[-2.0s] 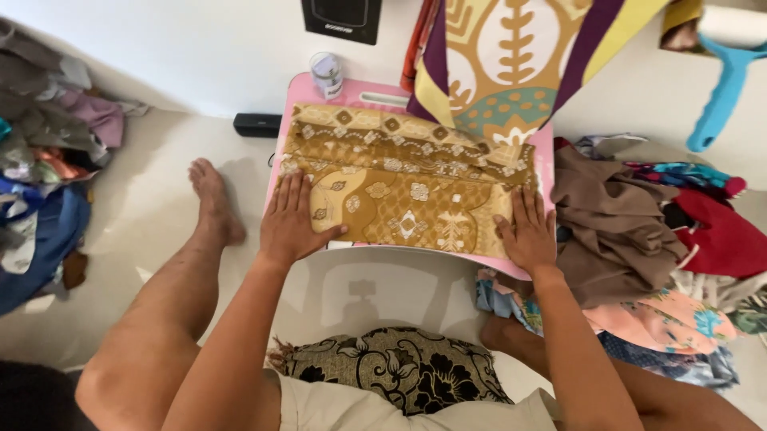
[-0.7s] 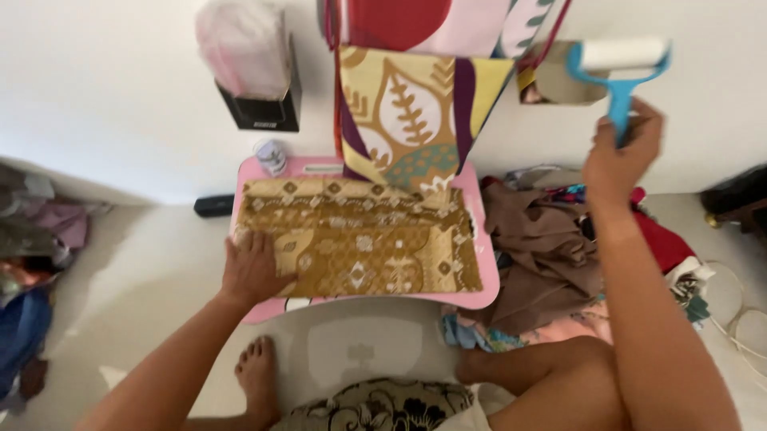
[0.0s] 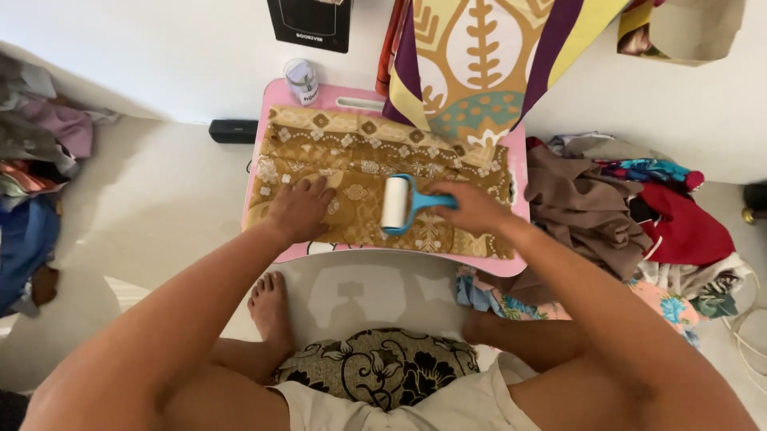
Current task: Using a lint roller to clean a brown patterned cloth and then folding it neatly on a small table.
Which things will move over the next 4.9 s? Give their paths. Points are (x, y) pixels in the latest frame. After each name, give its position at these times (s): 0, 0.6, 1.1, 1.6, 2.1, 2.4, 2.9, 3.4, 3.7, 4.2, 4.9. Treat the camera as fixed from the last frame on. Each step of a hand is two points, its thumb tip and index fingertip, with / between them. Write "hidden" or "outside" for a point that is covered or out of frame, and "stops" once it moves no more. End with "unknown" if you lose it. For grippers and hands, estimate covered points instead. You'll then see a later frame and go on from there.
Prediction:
blue lint roller: (415, 202) (443, 205) (456, 226) (383, 217) (264, 202) (332, 198) (258, 174) (357, 183) (401, 198) (446, 202) (496, 227)
left hand: (327, 230)/(331, 192) (331, 219)/(334, 187) (334, 233)/(331, 198) (431, 273)/(419, 243) (431, 237)/(434, 218) (441, 265)/(439, 239) (415, 231)/(414, 211) (303, 189)/(299, 169) (307, 189)/(299, 162) stops
right hand: (432, 214)/(425, 196) (460, 216)/(457, 199) (472, 236)/(469, 219) (400, 229)/(389, 205) (277, 213)/(265, 195) (343, 206)/(337, 191) (268, 179)/(259, 162) (367, 190)/(371, 179) (404, 200)/(410, 190) (456, 206)/(462, 198) (499, 230)/(514, 228)

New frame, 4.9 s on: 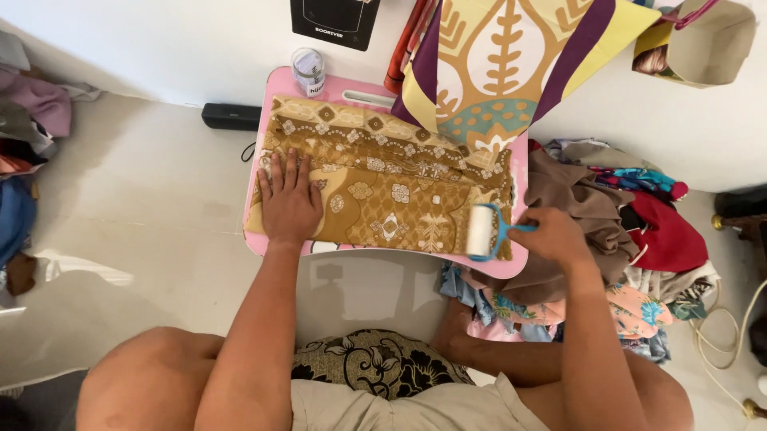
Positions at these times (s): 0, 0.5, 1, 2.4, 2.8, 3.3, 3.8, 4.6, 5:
blue lint roller: (499, 230) (442, 195) (508, 200) (290, 228) (243, 200) (352, 177) (495, 207) (477, 227) (605, 159)
left hand: (316, 184)/(306, 157) (315, 184)/(305, 156) (331, 179)/(311, 144) (440, 246)/(433, 209) (446, 237)/(437, 203) (302, 183)/(296, 159) (299, 182)/(295, 161) stops
right hand: (504, 234)/(517, 232) (446, 199)/(452, 192) (526, 203)/(530, 197) (291, 242)/(288, 222) (254, 213)/(242, 192) (362, 183)/(368, 170) (500, 208)/(508, 203) (485, 233)/(493, 227) (640, 179)/(639, 168)

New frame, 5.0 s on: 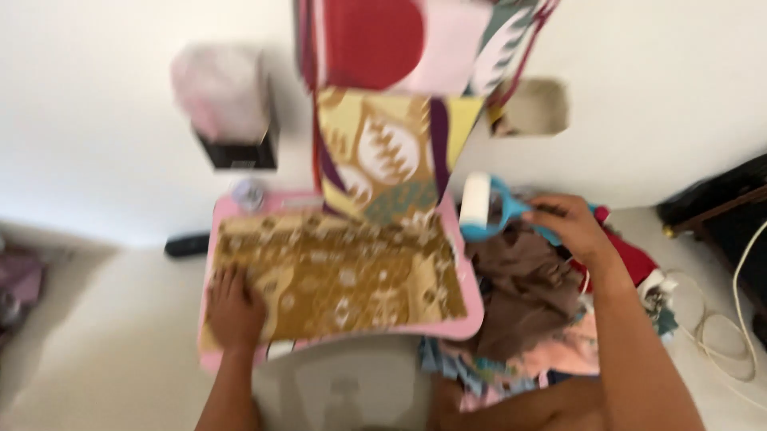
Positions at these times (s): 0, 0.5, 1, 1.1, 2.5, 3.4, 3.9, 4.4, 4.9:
blue lint roller: (500, 206) (550, 121) (538, 139) stops
left hand: (248, 288)/(243, 268) (249, 288)/(243, 267) (249, 287)/(246, 269) (250, 287)/(247, 269) (247, 289)/(242, 272) (213, 261)/(215, 259) (220, 270)/(212, 256) (213, 269)/(203, 249) (213, 290)/(198, 271)
right hand: (525, 216)/(523, 207) (553, 143)/(546, 146) (548, 158)/(581, 138) (556, 157)/(581, 137) (421, 271)/(420, 257) (437, 252)/(438, 241) (435, 251)/(439, 238) (417, 267)/(428, 246) (404, 277)/(418, 248)

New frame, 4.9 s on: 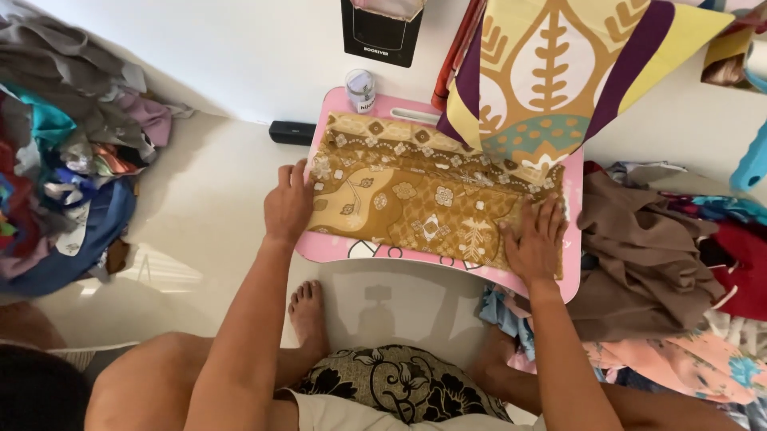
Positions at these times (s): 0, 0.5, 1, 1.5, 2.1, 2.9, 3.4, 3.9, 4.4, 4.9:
blue lint roller: (759, 132) (759, 132) (759, 132) (759, 132) outside (396, 201) (337, 172) (328, 213) (377, 215) (305, 180)
left hand: (311, 182)/(301, 159) (403, 214)/(405, 192) (407, 221)/(406, 190) (406, 221)/(409, 186) (467, 250)/(471, 215) (487, 259)/(476, 232) (487, 258)/(478, 220) (437, 246)/(423, 230) (489, 255)/(481, 225) (483, 240)/(465, 215)
right hand: (501, 226)/(527, 200) (420, 230)/(425, 207) (518, 224)/(537, 197) (757, 205)/(750, 224) outside (411, 213)/(399, 196) (357, 186)/(342, 169) (345, 225)/(330, 210) (395, 230)/(379, 210) (324, 188)/(308, 170)

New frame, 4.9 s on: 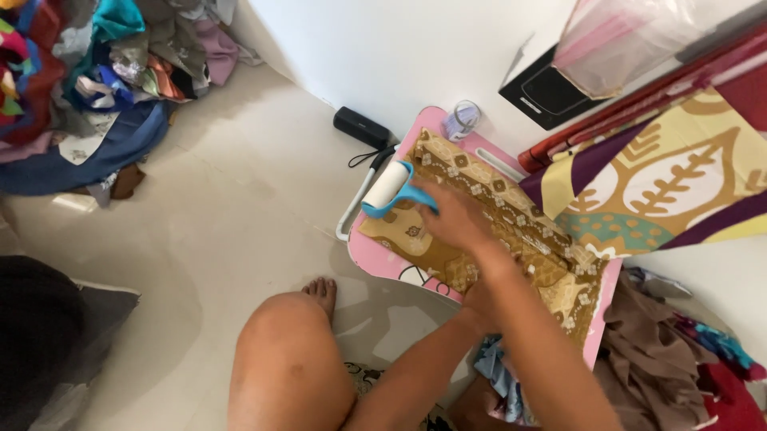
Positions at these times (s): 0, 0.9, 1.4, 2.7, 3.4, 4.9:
blue lint roller: (401, 192) (545, 270) (558, 290) (615, 318) (594, 331) (407, 197)
left hand: (540, 308)/(525, 276) (453, 231)/(452, 200) (454, 231)/(452, 200) (454, 233)/(450, 202) (455, 233)/(451, 202) (556, 355)/(552, 323)
right hand: (424, 209)/(411, 184) (559, 284)/(556, 268) (577, 305)/(574, 291) (626, 316)/(628, 319) (612, 337)/(607, 333) (422, 207)/(422, 201)

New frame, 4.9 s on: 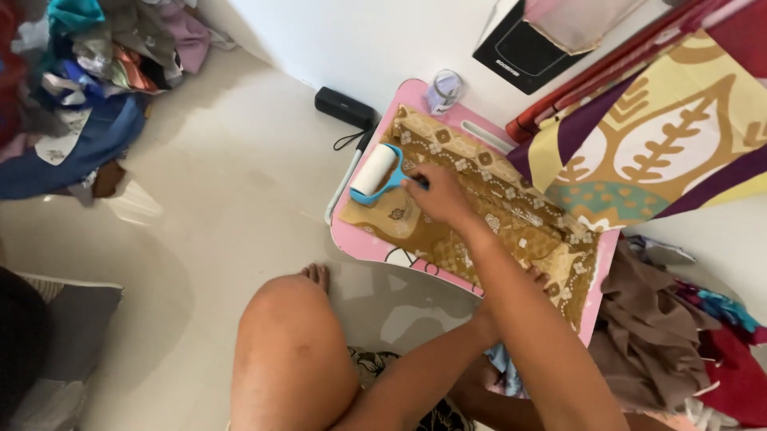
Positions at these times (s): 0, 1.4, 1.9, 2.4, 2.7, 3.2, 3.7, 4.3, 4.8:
blue lint roller: (392, 177) (431, 212) (385, 156) (498, 207) (523, 235) (570, 262) (584, 297) outside outside
left hand: (552, 329)/(548, 297) (495, 262)/(498, 252) (500, 249)/(503, 230) (445, 200)/(444, 181) (444, 201)/(446, 176) (445, 199)/(448, 176) (447, 199)/(448, 176) (443, 196)/(442, 170) (447, 191)/(459, 169)
right hand: (407, 187)/(407, 180) (445, 221)/(442, 205) (402, 161)/(400, 148) (517, 211)/(516, 198) (537, 240)/(534, 228) (584, 271)/(580, 258) (593, 301)/(592, 289) outside outside

